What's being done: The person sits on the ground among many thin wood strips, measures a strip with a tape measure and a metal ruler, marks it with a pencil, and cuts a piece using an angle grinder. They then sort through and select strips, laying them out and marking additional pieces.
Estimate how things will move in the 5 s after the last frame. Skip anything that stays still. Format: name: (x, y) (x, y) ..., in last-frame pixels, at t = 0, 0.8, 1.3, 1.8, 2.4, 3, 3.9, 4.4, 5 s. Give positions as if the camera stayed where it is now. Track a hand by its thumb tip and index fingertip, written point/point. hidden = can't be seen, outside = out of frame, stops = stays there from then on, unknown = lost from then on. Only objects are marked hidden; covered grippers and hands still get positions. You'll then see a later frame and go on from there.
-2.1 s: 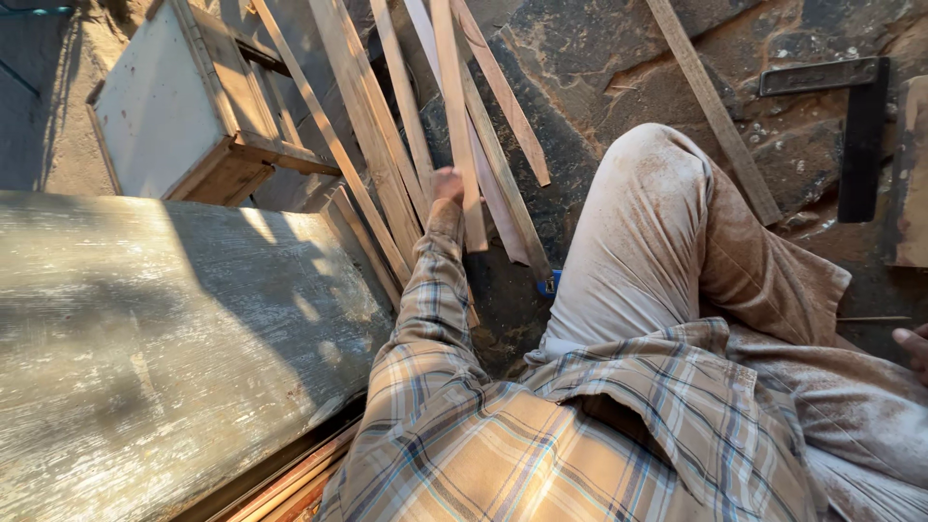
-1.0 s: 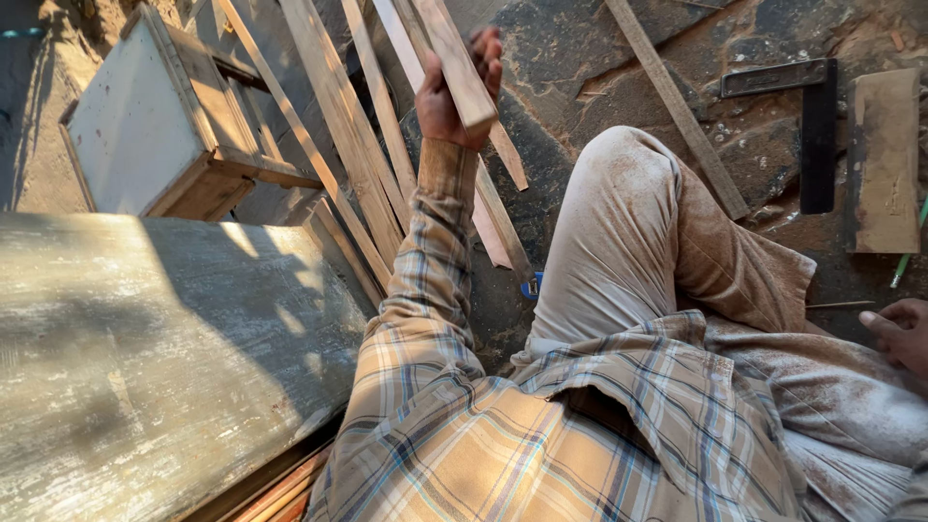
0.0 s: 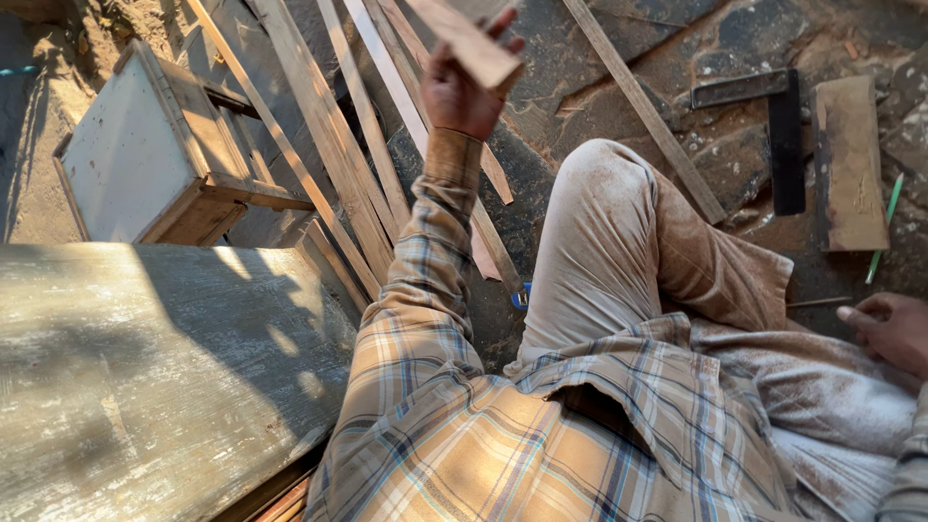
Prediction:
short thin wood strip: (457, 32) (561, 47) (710, 101) (765, 144) (805, 150) (764, 114) (411, 151) (376, 153) (404, 154)
tan thin wood strip: (365, 116) (365, 116) (365, 116) (365, 116) (365, 116) (365, 116) (365, 116) (360, 142) (392, 162)
left hand: (439, 38)/(482, 12) (611, 62)/(606, 66) (836, 153)/(797, 141) (896, 190)/(868, 205) (754, 162)/(759, 149) (753, 108)/(770, 108) (423, 146)/(432, 142) (413, 193)/(386, 179) (413, 198)/(383, 188)
right hand: (832, 305)/(850, 314) (835, 315)/(853, 325) (829, 314)/(837, 324) (749, 303)/(765, 300) (772, 292)/(788, 283) (805, 290)/(816, 292) (817, 303)/(840, 310) (810, 298)/(828, 308) (815, 294)/(837, 301)

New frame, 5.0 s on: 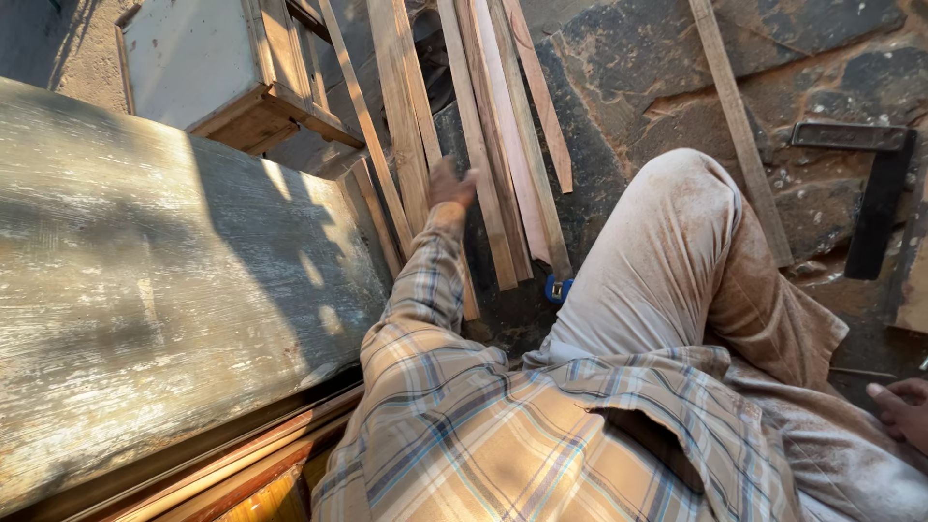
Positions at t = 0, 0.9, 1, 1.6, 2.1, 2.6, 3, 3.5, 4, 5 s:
short thin wood strip: (492, 133) (492, 133) (492, 133) (492, 133) (490, 99) (491, 93) (500, 96) stops
tan thin wood strip: (473, 133) (473, 133) (473, 133) (473, 133) (465, 90) (465, 100) (487, 100) stops
long thin wood strip: (428, 130) (435, 158) (447, 154) (453, 139) (449, 115) (453, 124) (474, 114) (472, 124) (490, 100) (490, 100)
wide wood plank: (403, 123) (403, 123) (403, 123) (403, 123) (403, 123) (403, 123) (403, 123) (403, 123) (403, 123) (406, 160)
left hand: (478, 172)/(450, 154) (463, 208)/(435, 189) (475, 216)/(447, 194) (493, 215)/(462, 191) (523, 172)/(475, 157) (496, 173)/(445, 164) (514, 141)/(480, 141) (522, 172)/(469, 149) (542, 186)/(516, 149) (443, 249)/(421, 230)
right hand: (859, 377)/(878, 390) (848, 361)/(860, 388) (845, 360)/(860, 382) (851, 372)/(869, 387) (858, 375)/(876, 389) (858, 378)/(873, 392) (857, 384)/(871, 398) (861, 383)/(875, 395) (860, 375)/(878, 389) unknown

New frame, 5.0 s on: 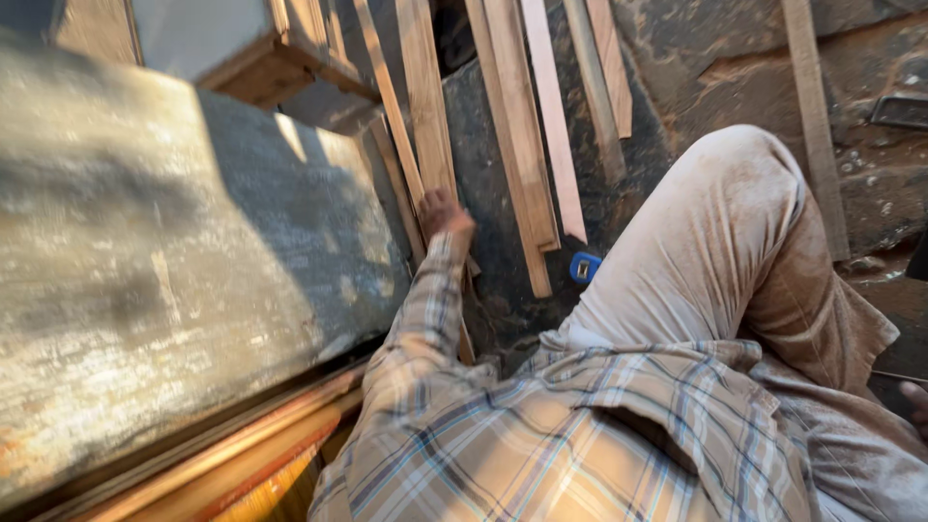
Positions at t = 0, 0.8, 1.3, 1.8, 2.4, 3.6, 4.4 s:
wide wood plank: (428, 116) (508, 82) (607, 41) (732, 74) (706, 96) (581, 96) (708, 122)
left hand: (462, 213)/(440, 192) (523, 141)/(517, 108) (606, 117)/(603, 64) (683, 167)/(713, 134) outside outside (624, 6)/outside

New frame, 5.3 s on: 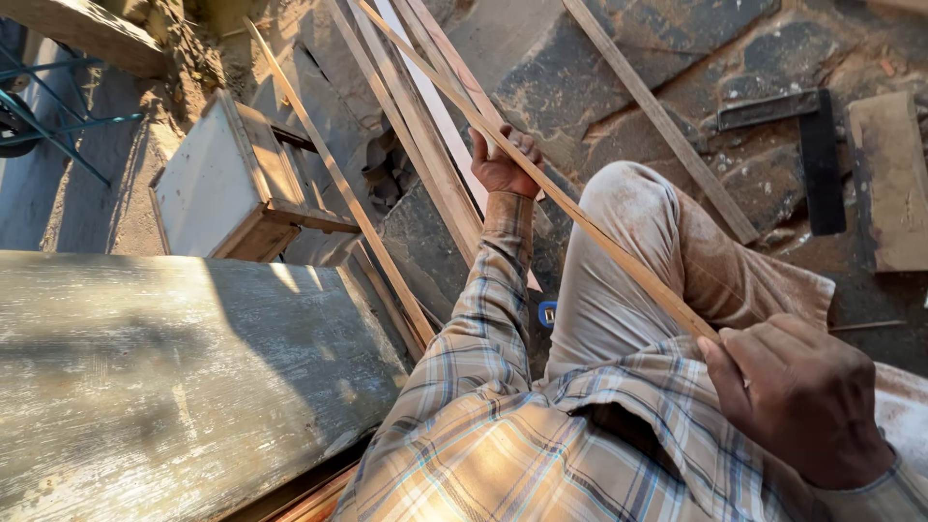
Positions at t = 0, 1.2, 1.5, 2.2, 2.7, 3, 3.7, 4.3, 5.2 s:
wide wood plank: (529, 171) (547, 181) (539, 163) (672, 120) (705, 135) (717, 111) (719, 107) (705, 94) (733, 101)
left hand: (462, 127)/(507, 127) (518, 115)/(535, 95) (497, 122)/(533, 102) (630, 111)/(631, 101) (728, 145)/(729, 140) (729, 156)/(718, 162) (789, 209)/(761, 182) (750, 109)/(753, 111) (724, 115)/(718, 97)
right hand: (703, 343)/(731, 353) (685, 360)/(753, 287) (704, 356)/(768, 288) outside outside outside (889, 304)/(893, 300) outside outside

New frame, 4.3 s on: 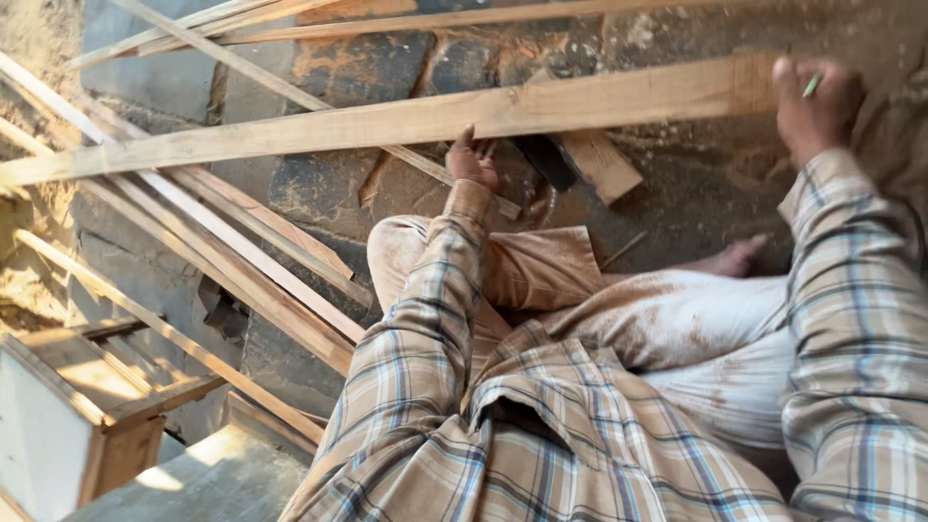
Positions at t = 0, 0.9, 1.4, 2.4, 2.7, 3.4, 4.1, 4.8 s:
wide wood plank: (428, 119) (439, 122) (448, 103) (328, 257) (328, 275) (372, 234) (362, 264) (362, 264)
green pencil: (812, 86) (785, 262) (771, 356) outside outside (455, 444) (460, 337) (328, 379)
blue tape measure: (406, 372) (406, 372) (406, 372) (406, 372) (406, 372) (401, 369) (397, 365) (367, 359)
left hand: (469, 112)/(476, 110) (437, 137)/(427, 125) (425, 93)/(416, 72) (268, 213)/(289, 174) (258, 206)/(270, 140) (390, 211)/(377, 185) (429, 341)/(413, 323) (427, 341)/(411, 323)
right hand: (778, 76)/(788, 83) (805, 225)/(818, 227) (747, 291)/(762, 274) (441, 503)/(431, 440) (412, 514)/(410, 454) (473, 356)/(495, 361) (524, 279)/(524, 277) (463, 287)/(468, 273)

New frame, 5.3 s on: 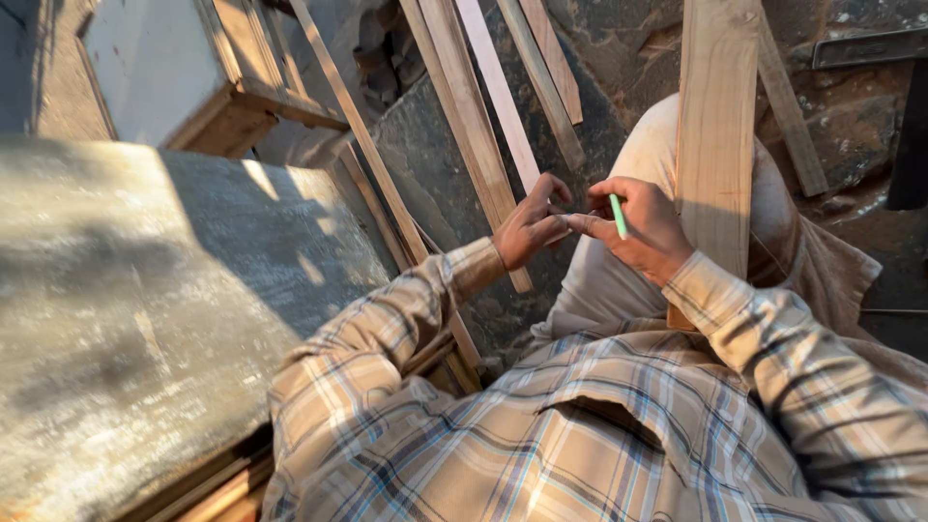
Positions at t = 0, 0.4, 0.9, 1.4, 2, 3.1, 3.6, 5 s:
green pencil: (618, 216) (624, 194) (676, 235) (688, 238) (747, 243) (902, 226) (873, 253) (786, 286)
blue tape measure: (555, 218) (520, 231) (439, 207) (446, 202) (444, 198) (589, 235) (601, 239) (602, 245)
left hand: (566, 221)/(564, 196) (528, 223)/(531, 235) (450, 200)/(446, 215) (455, 195)/(448, 213) (456, 192)/(450, 209) (620, 237)/(594, 248) (628, 242)/(607, 253) (632, 247)/(609, 257)
right hand: (576, 223)/(583, 206) (572, 207)/(578, 200) (626, 223)/(628, 211) (639, 229)/(641, 216) (697, 219)/(691, 212) (825, 245)/(808, 265) (833, 285)/(807, 268) (721, 258)/(729, 271)

